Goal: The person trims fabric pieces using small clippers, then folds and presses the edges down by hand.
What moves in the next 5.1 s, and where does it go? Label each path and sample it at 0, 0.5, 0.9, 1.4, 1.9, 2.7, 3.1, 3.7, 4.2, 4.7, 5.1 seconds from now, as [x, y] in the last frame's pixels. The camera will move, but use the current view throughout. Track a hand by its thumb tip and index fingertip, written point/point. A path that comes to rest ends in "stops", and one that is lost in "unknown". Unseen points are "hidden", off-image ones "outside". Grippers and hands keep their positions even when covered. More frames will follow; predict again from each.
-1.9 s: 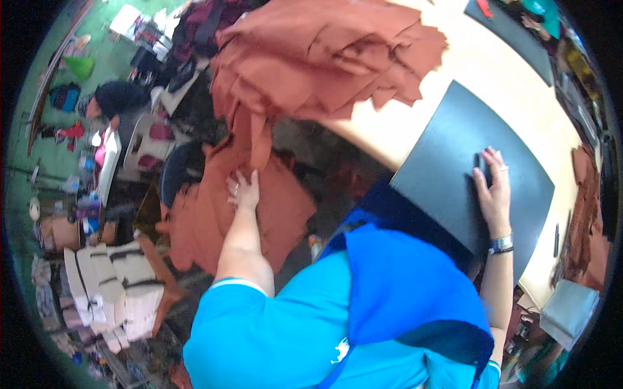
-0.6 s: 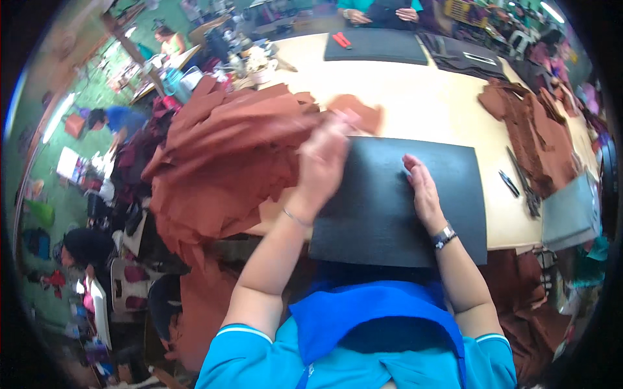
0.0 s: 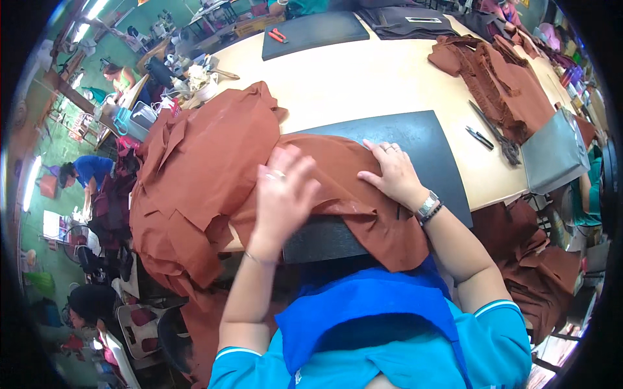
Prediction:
rust-brown U-shaped fabric piece: [336, 175] [366, 175] [414, 165] [390, 142] [403, 152] [413, 167] [414, 166] [418, 164] [382, 158] [380, 144] [344, 126]
small black thread clippers: [480, 137] [480, 137] [480, 137] [480, 137] [480, 137] [480, 137] [480, 137] [480, 137] [480, 137] [480, 137] [467, 132]
left hand: [323, 197]/[322, 183] [314, 185]/[304, 165] [378, 207]/[375, 177] [267, 157]/[293, 141] [329, 177]/[337, 168] [377, 221]/[349, 174] [355, 183]/[352, 176] [358, 178]/[359, 169] [297, 180]/[301, 169] [303, 197]/[304, 188] [291, 149]/[301, 146]
right hand: [365, 167]/[370, 142] [429, 136]/[430, 131] [450, 155]/[440, 152] [329, 78]/[317, 60] [402, 147]/[406, 116] [380, 198]/[383, 154] [364, 206]/[354, 165] [376, 195]/[389, 143] [395, 175]/[409, 147] [412, 120]/[403, 100] [475, 140]/[474, 126]

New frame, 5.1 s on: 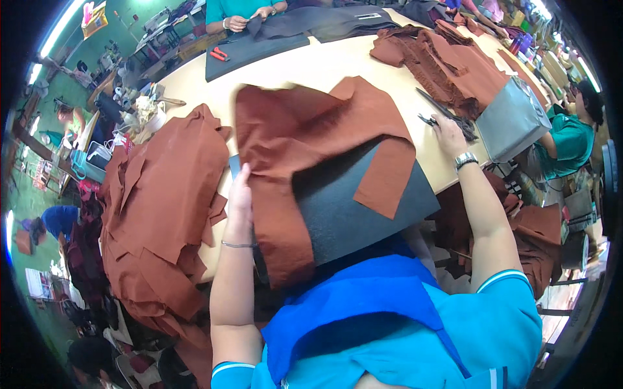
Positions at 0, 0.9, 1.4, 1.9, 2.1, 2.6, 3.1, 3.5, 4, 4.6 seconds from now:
rust-brown U-shaped fabric piece: [307, 131] [314, 117] [313, 117] [312, 118] [313, 117] [308, 138] [281, 138] [291, 136] stops
small black thread clippers: [429, 122] [329, 174] [330, 174] [325, 175] [330, 175] [345, 155] [335, 170] [367, 170] [360, 159] [359, 160]
left hand: [257, 162]/[266, 157] [284, 186]/[280, 169] [285, 185]/[281, 169] [284, 185]/[280, 169] [285, 185]/[280, 166] [288, 224]/[280, 201] [319, 156]/[318, 148] [330, 162]/[327, 159] stops
right hand: [438, 127]/[436, 114] [320, 163]/[311, 180] [322, 162]/[316, 179] [319, 163]/[314, 179] [321, 163]/[316, 180] [330, 165]/[335, 156] [327, 182]/[329, 167] [366, 149]/[351, 165] [359, 145]/[347, 157] [358, 146]/[346, 160]

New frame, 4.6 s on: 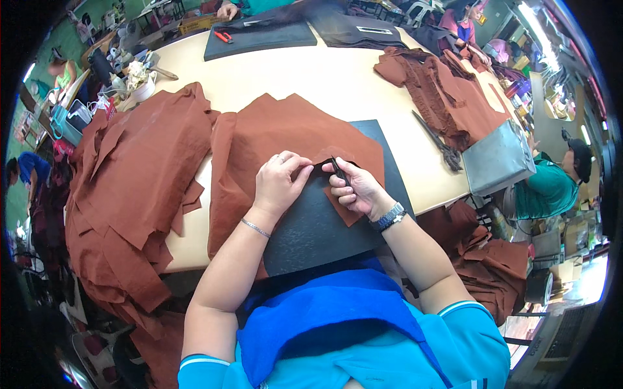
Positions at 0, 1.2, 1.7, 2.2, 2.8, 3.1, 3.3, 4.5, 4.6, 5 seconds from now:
rust-brown U-shaped fabric piece: [273, 134] [264, 142] [281, 168] [258, 200] [269, 206] [267, 207] [271, 214] stops
small black thread clippers: [340, 172] [413, 150] [424, 152] stops
left hand: [308, 167]/[307, 163] [277, 202]/[278, 161] [289, 182]/[275, 141] [321, 223]/[319, 188] [339, 198]/[333, 185] [326, 191]/[328, 187] [322, 188]/[328, 184] [295, 173]/[303, 175] [294, 173]/[302, 175] [289, 166]/[296, 164]
right hand: [339, 157]/[326, 169] [406, 150]/[406, 149] [349, 208]/[360, 182] [371, 201]/[369, 186] [353, 188]/[347, 179] [348, 188]/[346, 183] [351, 191]/[349, 186] [341, 202]/[328, 187] [339, 200]/[323, 184] [345, 199]/[339, 187]

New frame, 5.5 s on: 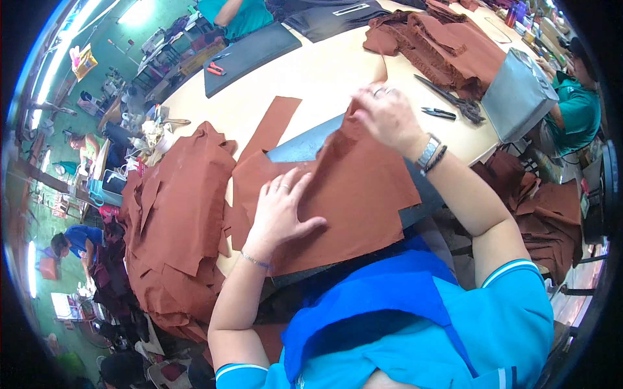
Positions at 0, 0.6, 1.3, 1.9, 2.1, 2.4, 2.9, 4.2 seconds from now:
rust-brown U-shaped fabric piece: [331, 209] [341, 198] [356, 210] [359, 210] [353, 218] [343, 224] [342, 223] [345, 214]
left hand: [321, 221]/[306, 177] [318, 218]/[301, 170] [326, 179]/[325, 167] [322, 184]/[324, 175] [318, 188]/[319, 179] [308, 206]/[310, 198] [296, 213]/[295, 207] [270, 223]/[275, 220]
right hand: [357, 122]/[354, 106] [375, 156]/[374, 121] [352, 164]/[344, 149] [349, 178]/[349, 142] [335, 201]/[328, 170] [334, 219]/[324, 183] [326, 226]/[315, 194] [307, 249]/[286, 211]

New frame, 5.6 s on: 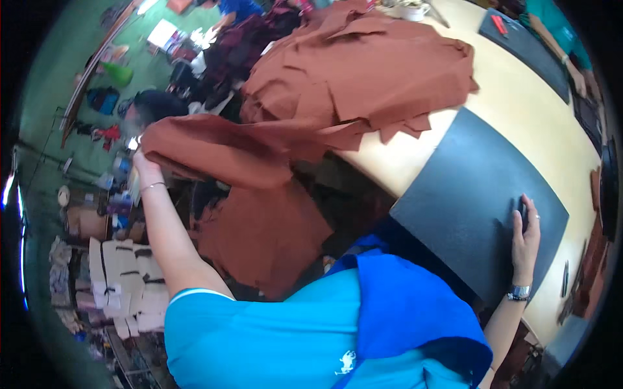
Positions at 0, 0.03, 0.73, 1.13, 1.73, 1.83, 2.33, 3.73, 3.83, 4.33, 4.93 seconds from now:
rust-brown U-shaped fabric piece: [224, 151] [214, 153] [282, 224] [309, 200] stops
rust-brown U-shaped fabric piece: [375, 73] [375, 73] [375, 73] [383, 69] [494, 173] [500, 182] [525, 200] [553, 197] [554, 196] [533, 193] [533, 185]
small black thread clippers: [565, 279] [565, 279] [565, 279] [565, 279] [565, 279] [565, 279] [565, 287] [519, 232] [517, 231] [535, 217] [507, 221]
left hand: [154, 141]/[160, 134] [137, 150]/[141, 143] [249, 165]/[245, 169] [379, 116]/[379, 106] [486, 206]/[502, 175] [490, 214]/[501, 179] [502, 227]/[513, 183] [505, 192]/[508, 195] [505, 187]/[511, 198] [494, 177]/[495, 175] [499, 180]/[496, 177]
right hand: [517, 212]/[525, 196] [518, 213]/[524, 197] [509, 222]/[519, 205] [507, 215]/[516, 202] [543, 238]/[551, 224] [566, 253]/[576, 246] [570, 285]/[568, 287] [501, 220]/[507, 221] [496, 223]/[501, 223] [528, 207]/[533, 211] [512, 207]/[496, 207]

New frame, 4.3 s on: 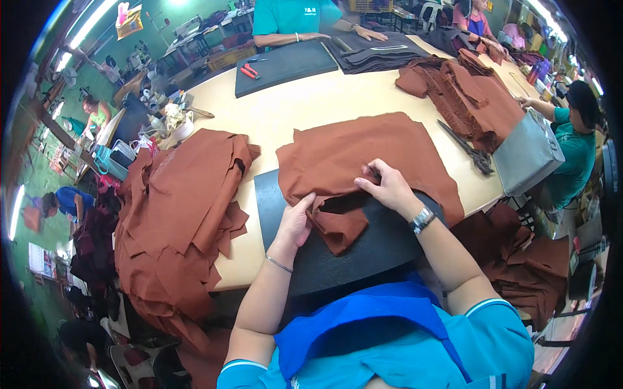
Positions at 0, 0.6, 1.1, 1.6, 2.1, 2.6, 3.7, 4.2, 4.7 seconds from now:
rust-brown U-shaped fabric piece: [365, 156] [358, 151] [358, 155] [357, 156] [361, 155] [336, 175] [302, 178] [296, 175] [317, 171]
small black thread clippers: [375, 174] [354, 205] [350, 209] [348, 210] [347, 209] [346, 177] [371, 192] [369, 194] [421, 161]
left hand: [317, 191]/[319, 186] [321, 190]/[319, 189] [324, 193]/[320, 193] [324, 194]/[321, 192] [326, 196]/[323, 191] [280, 251]/[250, 221] [344, 185]/[343, 181] [344, 185]/[344, 182] [334, 207]/[332, 184]
right hand: [363, 176]/[372, 171] [350, 194]/[339, 208] [347, 197]/[338, 213] [346, 197]/[338, 213] [344, 195]/[336, 211] [336, 191]/[346, 173] [369, 180]/[358, 191] [369, 181]/[359, 194] [414, 152]/[408, 153]

